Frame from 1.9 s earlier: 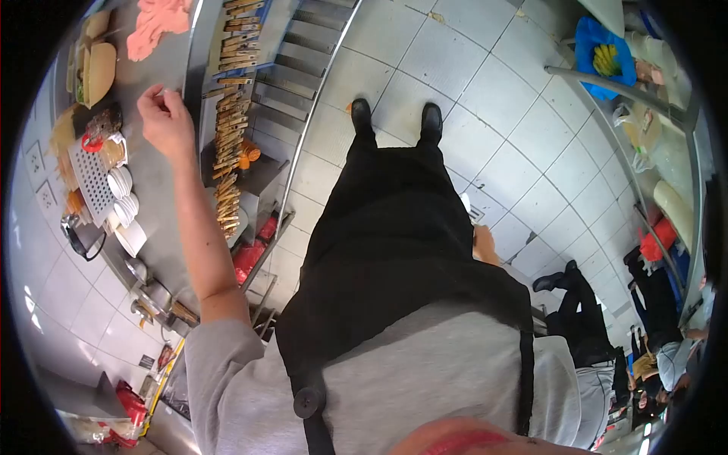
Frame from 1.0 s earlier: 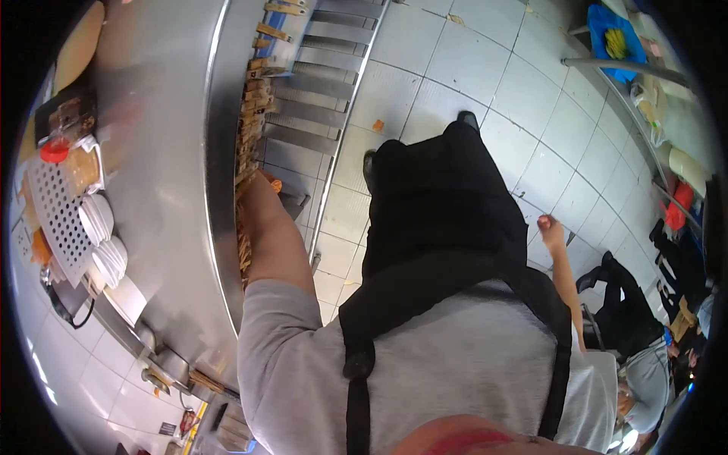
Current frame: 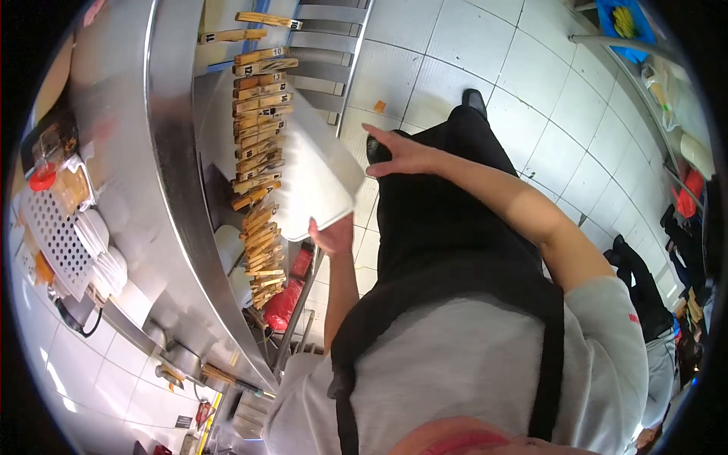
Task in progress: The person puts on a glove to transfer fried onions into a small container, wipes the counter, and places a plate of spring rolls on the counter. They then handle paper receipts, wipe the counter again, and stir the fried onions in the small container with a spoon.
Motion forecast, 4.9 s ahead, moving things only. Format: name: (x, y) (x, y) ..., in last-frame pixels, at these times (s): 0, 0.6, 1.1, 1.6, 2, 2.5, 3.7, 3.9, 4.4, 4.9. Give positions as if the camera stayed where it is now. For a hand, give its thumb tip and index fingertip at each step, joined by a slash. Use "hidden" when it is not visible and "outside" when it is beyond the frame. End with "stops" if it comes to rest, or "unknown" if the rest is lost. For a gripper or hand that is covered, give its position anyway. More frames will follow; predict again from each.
large translucent tub of fried onions: (301, 171) (392, 78) (413, 80) (373, 125) (320, 275) (351, 292) hidden hidden hidden hidden
white rectangular lid: (307, 182) (390, 67) (410, 71) (372, 116) (319, 273) (351, 288) hidden hidden hidden hidden
right hand: (371, 169)/(368, 123) (444, 112)/(461, 82) (486, 122)/(489, 85) (456, 99)/(440, 77) (289, 97)/(299, 103) (270, 98)/(280, 95) unknown

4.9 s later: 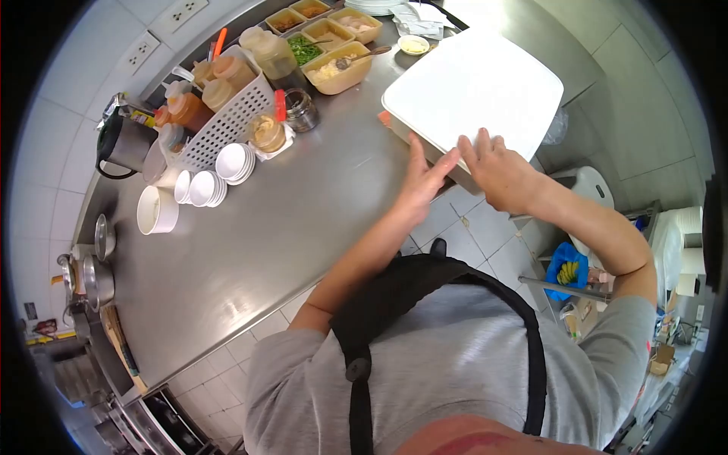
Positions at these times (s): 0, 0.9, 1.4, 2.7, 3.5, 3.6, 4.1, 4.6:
white rectangular lid: (473, 97) (498, 45) (509, 20) (470, 34) (483, 15) stops
clear plastic bag: hidden (492, 87) (492, 87) (476, 98) (487, 87) (506, 76) (532, 102) (518, 105)

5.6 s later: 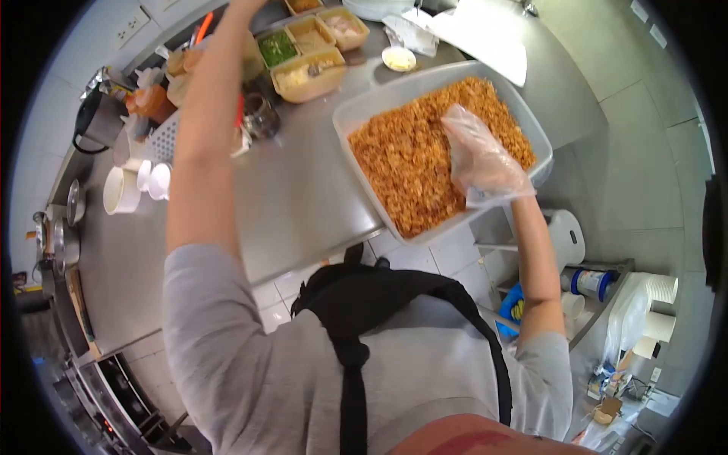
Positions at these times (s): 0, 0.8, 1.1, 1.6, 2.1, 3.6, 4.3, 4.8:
small yellow container of fried onions: hidden (297, 189) (297, 189) (301, 179) (293, 187) (300, 185) (307, 185) (311, 194)
clear plastic bag: (483, 159) (441, 180) (464, 168) (454, 179) (457, 178) (447, 188) (475, 173) (477, 173)
left hand: outside (277, 218)/(275, 214) (280, 221)/(275, 208) (306, 227)/(306, 214) (294, 225)/(273, 202) (298, 217)/(272, 187) (281, 200)/(273, 173) (267, 194)/(268, 180)
right hand: (467, 166)/(449, 118) (427, 188)/(419, 170) (449, 179)/(441, 166) (446, 196)/(436, 180) (433, 174)/(426, 158) (438, 184)/(423, 161) (448, 160)/(446, 143) (449, 158)/(444, 148)

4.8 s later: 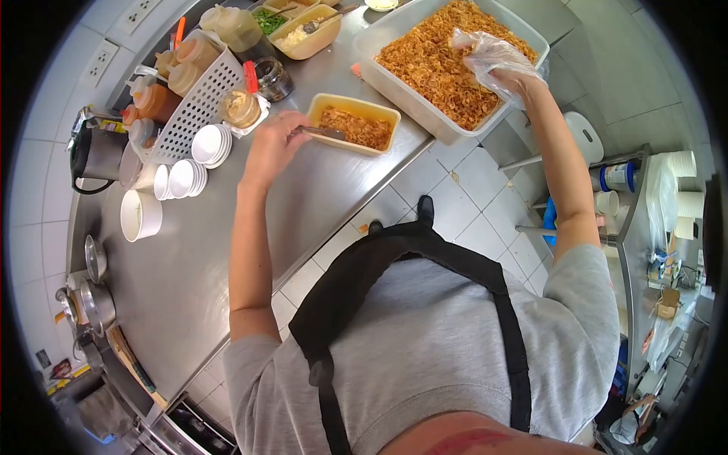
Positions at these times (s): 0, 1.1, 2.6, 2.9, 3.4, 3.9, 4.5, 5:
small yellow container of fried onions: (353, 124) (446, 43) (438, 44) (434, 47) (427, 47) (440, 52) (449, 53) (450, 45)
metal spoon: (323, 132) (414, 30) (422, 35) (414, 38) (403, 39) (428, 41) (436, 40) (429, 30)
clear plastic bag: (496, 64) (501, 16) (500, 35) (507, 38) (491, 80) (495, 44) (500, 33) (488, 32)
left hand: (308, 136)/(306, 120) (410, 28)/(407, 17) (409, 32)/(404, 24) (401, 35)/(397, 28) (389, 37)/(384, 28) (416, 40)/(412, 29) (425, 37)/(421, 27) (426, 30)/(422, 21)
right hand: (467, 57)/(460, 51) (469, 17)/(454, 2) (473, 35)/(456, 19) (494, 54)/(486, 45) (483, 91)/(483, 84) (480, 46)/(453, 18) (478, 34)/(461, 20) (476, 29)/(451, 16)

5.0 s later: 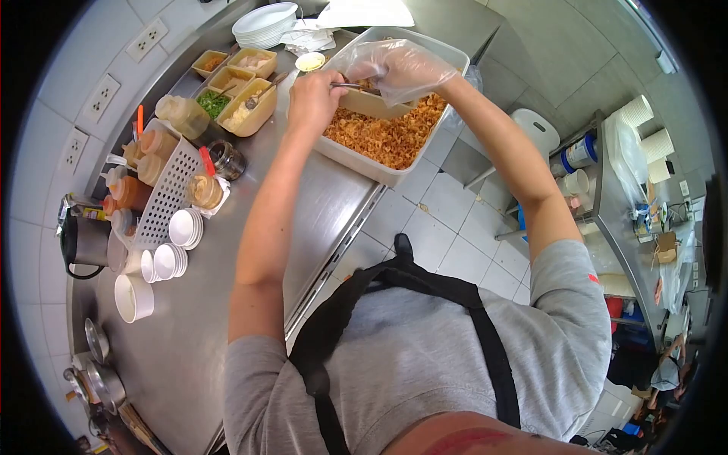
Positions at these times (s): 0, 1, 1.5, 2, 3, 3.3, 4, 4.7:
small yellow container of fried onions: (370, 93) (344, 85) (343, 94) (343, 97) (354, 102) (345, 96) (328, 96) (328, 82)
metal spoon: (347, 85) (333, 81) (335, 91) (340, 100) (348, 104) (328, 102) (316, 100) hidden
clear plastic bag: (398, 71) (402, 68) (397, 90) (401, 87) (412, 90) (414, 107) (381, 64) (371, 60)
left hand: (343, 87)/(339, 79) (319, 83)/(312, 77) (319, 92)/(316, 84) (319, 96)/(315, 92) (339, 124)/(341, 63) (317, 117)/(315, 60) (307, 119)/(300, 62) (327, 99)/(314, 52)
right hand: (386, 72)/(361, 66) (377, 84)/(360, 59) (378, 100)/(363, 53) (384, 100)/(361, 54) (394, 101)/(370, 55) (409, 115)/(403, 111) (351, 78)/(346, 73) (333, 64)/(337, 53)

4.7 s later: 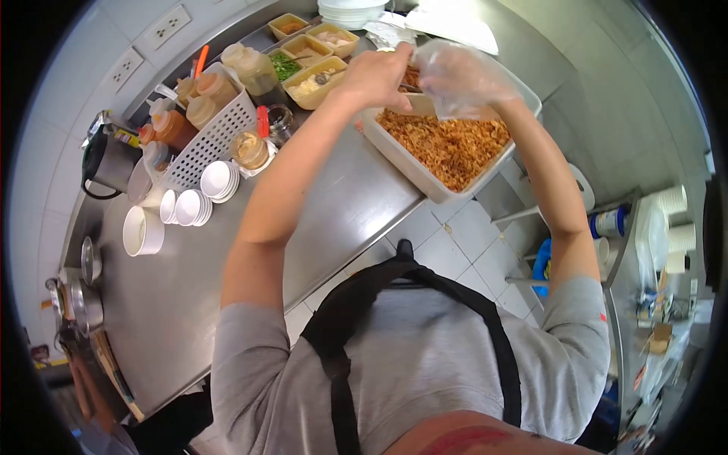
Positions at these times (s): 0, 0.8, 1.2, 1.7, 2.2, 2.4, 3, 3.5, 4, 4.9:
white rectangular lid: (455, 25) (455, 25) (455, 25) (459, 28) (467, 16) (483, 38) (471, 77) (465, 85) (453, 98) (451, 116)
small yellow container of fried onions: (414, 86) (260, 16) (261, 26) (263, 38) stops
clear plastic bag: (461, 80) (508, 111) (507, 109) (492, 92) (495, 90) (480, 87) (472, 129) (464, 144) hidden hidden
left hand: (407, 102)/(408, 52) (268, 19)/(249, 18) (295, 14)/(256, 14) (452, 27)/(459, 20) (437, 1)/outside (449, 0)/outside (444, 82)/(440, 83) (432, 107)/(438, 105) (404, 128)/(419, 126) (408, 88)/(392, 75)
right hand: (425, 71)/(429, 61) (487, 105)/(485, 93) (487, 103)/(488, 96) (479, 99)/(471, 79) (486, 100)/(475, 88) (474, 95)/(468, 87) (468, 135)/(466, 125) (450, 169)/(476, 146) (524, 152)/(536, 137) (494, 147)/(513, 132)

